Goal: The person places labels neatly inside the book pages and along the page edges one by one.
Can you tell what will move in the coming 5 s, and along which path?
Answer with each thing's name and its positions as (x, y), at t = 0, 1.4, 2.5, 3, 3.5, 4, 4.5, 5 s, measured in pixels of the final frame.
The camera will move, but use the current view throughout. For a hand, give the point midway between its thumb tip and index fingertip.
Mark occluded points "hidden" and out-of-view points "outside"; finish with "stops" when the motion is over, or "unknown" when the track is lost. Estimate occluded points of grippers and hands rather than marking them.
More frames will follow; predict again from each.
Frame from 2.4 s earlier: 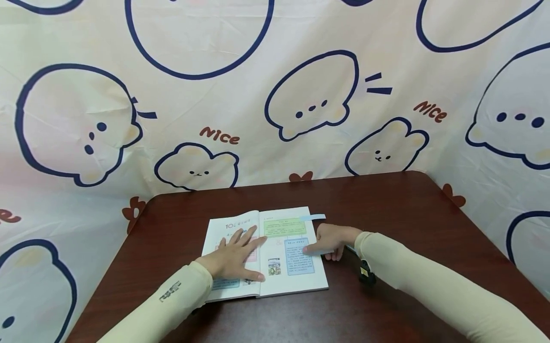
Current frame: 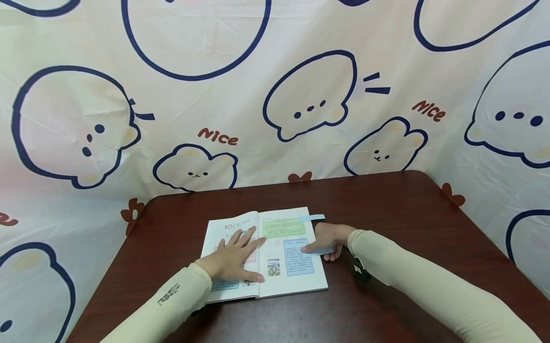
right hand: (305, 253) (314, 256) (315, 256) (315, 256) (314, 247) (318, 233) (326, 231) (331, 232)

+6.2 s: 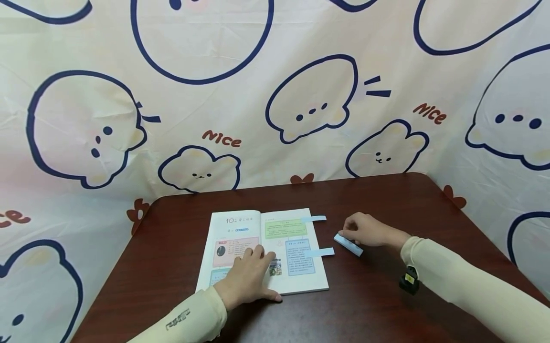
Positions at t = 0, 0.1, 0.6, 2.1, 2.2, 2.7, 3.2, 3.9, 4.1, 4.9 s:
light blue sticky label: (320, 252) (320, 252) (323, 245) hidden hidden (199, 264) (194, 255) hidden hidden hidden
left hand: (273, 279) (273, 279) (270, 265) (263, 265) (262, 267) (264, 271) (268, 253) stops

